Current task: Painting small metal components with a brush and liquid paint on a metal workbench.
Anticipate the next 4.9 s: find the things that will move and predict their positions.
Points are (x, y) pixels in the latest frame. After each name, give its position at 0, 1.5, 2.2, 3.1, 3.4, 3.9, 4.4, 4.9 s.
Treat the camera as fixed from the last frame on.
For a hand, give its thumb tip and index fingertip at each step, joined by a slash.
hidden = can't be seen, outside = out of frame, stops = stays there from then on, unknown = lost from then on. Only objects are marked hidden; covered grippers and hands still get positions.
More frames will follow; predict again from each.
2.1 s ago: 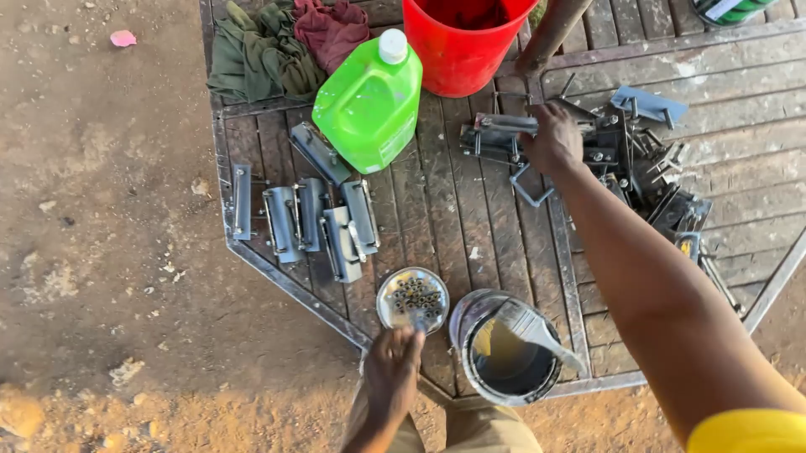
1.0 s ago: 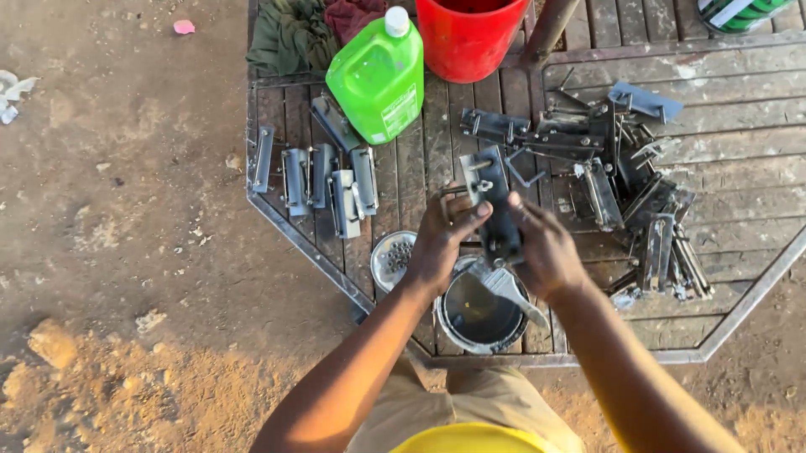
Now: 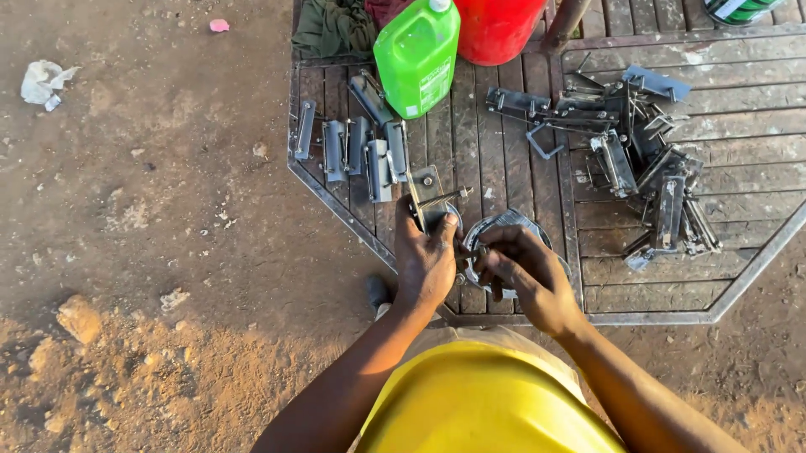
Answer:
dark metal angle bracket with holes: (426, 211) (410, 215) (417, 208) (421, 214) (417, 221) (451, 227) (446, 231) (448, 234)
square metal U-bolt: (441, 199) hidden hidden (410, 219) (406, 226) hidden hidden hidden
left hand: (436, 214)/(422, 202) (409, 206)/(405, 205) (415, 197)/(413, 203) (416, 200)/(417, 208) (416, 207)/(420, 214) (462, 227)/(444, 224) (450, 223)/(439, 222) (456, 232)/(442, 227)
right hand: (491, 254)/(482, 242) (459, 250)/(451, 265) (459, 261)/(456, 244) (470, 262)/(469, 252) (469, 270)/(469, 266) (472, 231)/(468, 232) (477, 228)/(469, 236) (489, 220)/(470, 232)

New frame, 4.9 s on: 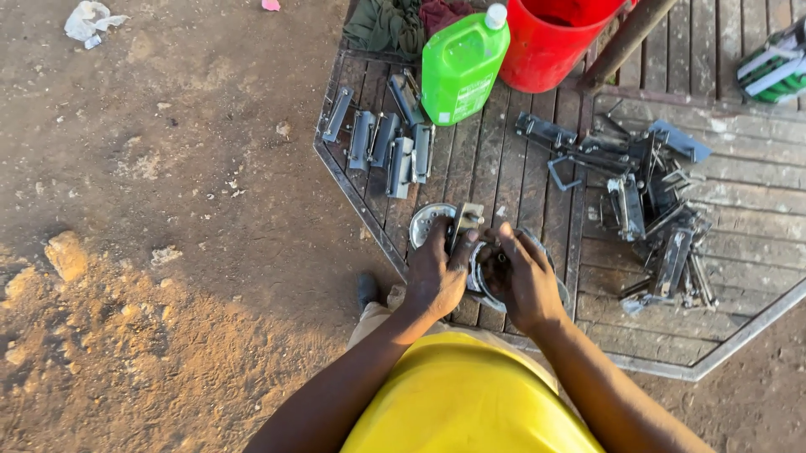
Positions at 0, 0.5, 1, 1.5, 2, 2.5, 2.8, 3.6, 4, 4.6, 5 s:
dark metal angle bracket with holes: (465, 229) (463, 225) (463, 225) (464, 228) (463, 231) (460, 226) (463, 225) (425, 210) (426, 228) (431, 238) (421, 240)
square metal U-bolt: hidden hidden hidden hidden hidden hidden hidden (425, 213) (429, 238) (434, 256) (423, 254)
left hand: (475, 227)/(459, 222) (474, 221)/(458, 213) (476, 222)/(460, 217) (479, 230)/(464, 226) (477, 225)/(465, 223) (470, 226)/(461, 226) (471, 223)/(460, 220) (467, 209)/(425, 210) (458, 213)/(448, 233) (460, 223)/(451, 241) (455, 214)/(444, 239)
right hand: (508, 222)/(486, 232) (501, 228)/(491, 226) (503, 227)/(491, 228) (503, 236)/(498, 230) (509, 237)/(501, 234) (496, 240)/(496, 231) (501, 233)/(494, 233) (458, 260)/(460, 266) (480, 270)/(481, 253) (462, 268)/(459, 257) (448, 270)/(451, 261)

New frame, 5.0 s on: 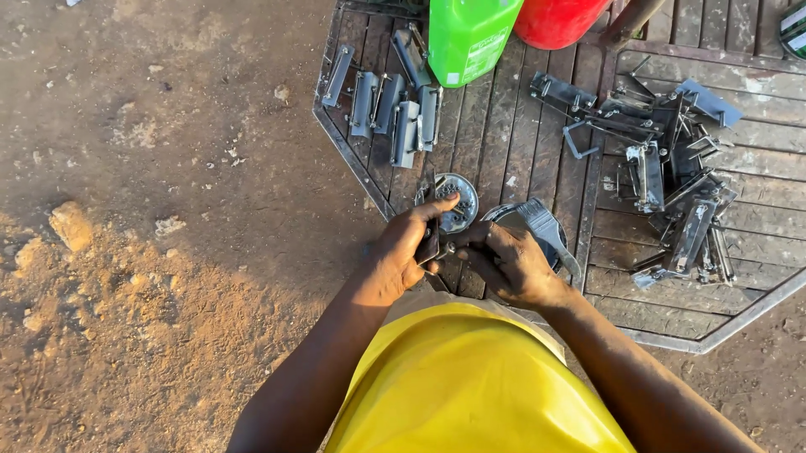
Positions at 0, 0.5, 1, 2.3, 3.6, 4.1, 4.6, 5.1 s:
dark metal angle bracket with holes: (428, 220) (436, 231) (438, 234) (467, 264) (449, 335) (511, 278) (569, 291) (531, 264)
square metal U-bolt: (431, 235) hidden hidden hidden hidden (509, 275) hidden hidden
left hand: (465, 193)/(452, 218) (469, 206)/(454, 228) (475, 214)/(457, 232) (512, 237)/(496, 255) (484, 315)/(473, 329) (589, 265)/(510, 253) (621, 265)/(605, 287) (585, 241)/(539, 254)
right hand: (457, 253)/(461, 243) (440, 269)/(442, 257) (454, 277)/(460, 262) (501, 294)/(502, 290) (465, 375)/(467, 371) (560, 314)/(560, 341) (604, 336)/(612, 331) (593, 300)/(594, 310)

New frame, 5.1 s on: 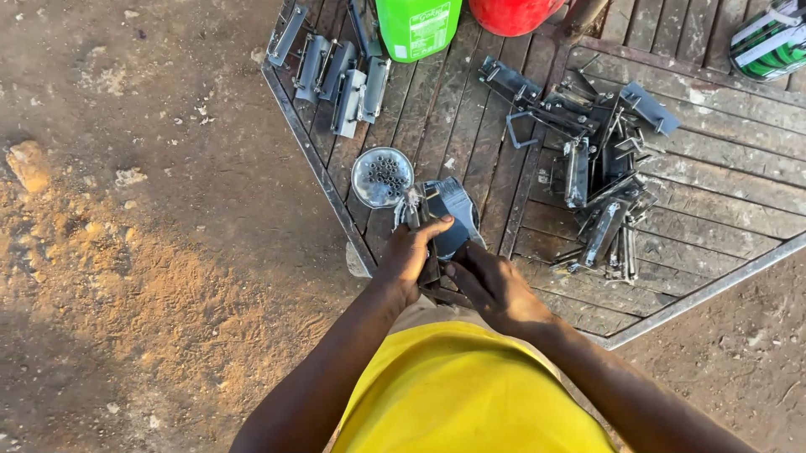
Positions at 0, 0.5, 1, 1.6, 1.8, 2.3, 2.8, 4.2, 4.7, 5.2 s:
dark metal angle bracket with holes: (419, 233) (377, 205) (354, 209) (368, 221) (373, 225) (400, 231) (394, 199) (379, 210) (361, 210) (348, 208)
square metal U-bolt: hidden hidden hidden (380, 222) (385, 225) (412, 228) (395, 199) (387, 198) hidden hidden
small metal wrench: hidden hidden hidden (488, 251) (492, 251) (524, 239) hidden (405, 266) (375, 236) (376, 235)
left hand: (464, 213)/(436, 227) (402, 184)/(387, 204) (379, 197)/(374, 209) (370, 220)/(368, 217) (374, 225)/(372, 221) (407, 223)/(406, 217) (421, 201)/(398, 198) (396, 220)/(385, 196) (385, 188)/(372, 206) (372, 180)/(361, 201)
right hand: (453, 268)/(458, 279) (403, 233)/(404, 245) (352, 232)/(350, 226) (501, 224)/(482, 229) (502, 222)/(484, 226) (533, 214)/(515, 221) (448, 229)/(454, 241) (394, 244)/(392, 254) (361, 234)/(371, 227) (365, 236)/(367, 224)

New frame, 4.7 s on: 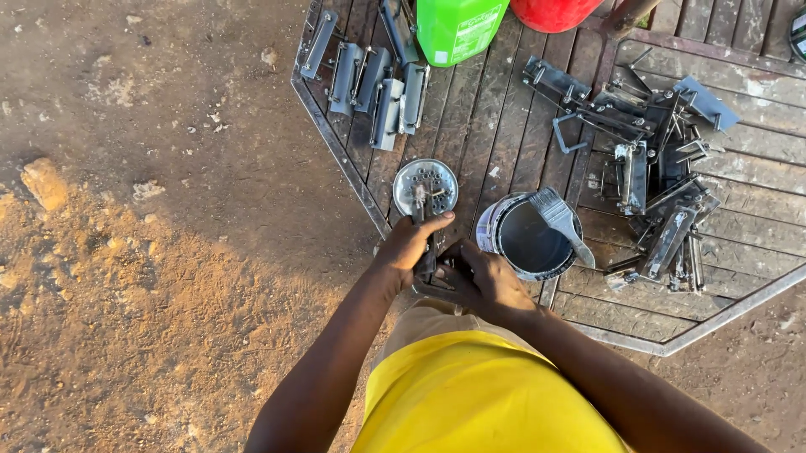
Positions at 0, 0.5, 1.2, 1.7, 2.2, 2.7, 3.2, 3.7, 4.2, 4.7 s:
dark metal angle bracket with holes: (423, 237) (412, 237) (399, 231) (385, 228) (377, 226) (412, 239) (430, 240) (416, 237) (436, 248) (457, 266)
square metal U-bolt: hidden hidden hidden hidden hidden (401, 220) (435, 223) (444, 214) (453, 226) (465, 254)
small metal wrench: (456, 274) (447, 267) (435, 258) (425, 251) (434, 247) (443, 243) (451, 240) (471, 257) hidden hidden
left hand: (453, 217)/(429, 229) (442, 211)/(420, 226) (422, 210)/(403, 235) (411, 206)/(387, 232) (397, 219)/(391, 229) (406, 230)/(396, 228) (433, 229)/(440, 228) (422, 218)/(413, 217) (430, 226)/(422, 239) (438, 243)/(443, 257)
right hand: (442, 273)/(450, 264) (436, 268)/(436, 254) (422, 235)/(422, 255) (416, 236)/(417, 237) (431, 195)/(431, 194) (430, 215)/(433, 217) (450, 237)/(446, 242) (466, 261)/(463, 257) (461, 247)/(462, 252) (466, 268)/(466, 268)

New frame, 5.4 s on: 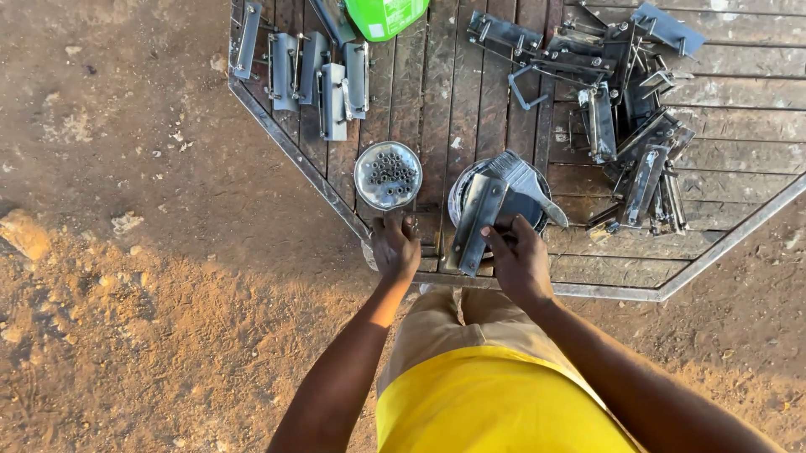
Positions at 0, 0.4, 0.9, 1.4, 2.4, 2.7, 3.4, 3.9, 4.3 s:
dark metal angle bracket with holes: (476, 224) (497, 223) (465, 221) (447, 220) (456, 212) (466, 209) stops
gray paintbrush: (525, 184) (525, 184) (528, 183) (521, 205) (511, 236) (549, 216) (532, 186) (537, 178) (542, 172)
square metal U-bolt: (411, 229) (435, 260) stops
left hand: (408, 218)/(401, 223) (454, 245)/(458, 255) (436, 251)/(440, 259) (419, 245)/(425, 254) (426, 235)/(429, 242) (428, 227)/(431, 235) (416, 212)/(420, 220) stops
right hand: (483, 230)/(485, 232) (498, 225)/(502, 229) (542, 203)/(560, 203) (525, 202)/(530, 196) (517, 249)/(512, 241) (570, 217)/(569, 220) (569, 187)/(568, 185) (564, 180)/(561, 177) (565, 170)/(567, 167)

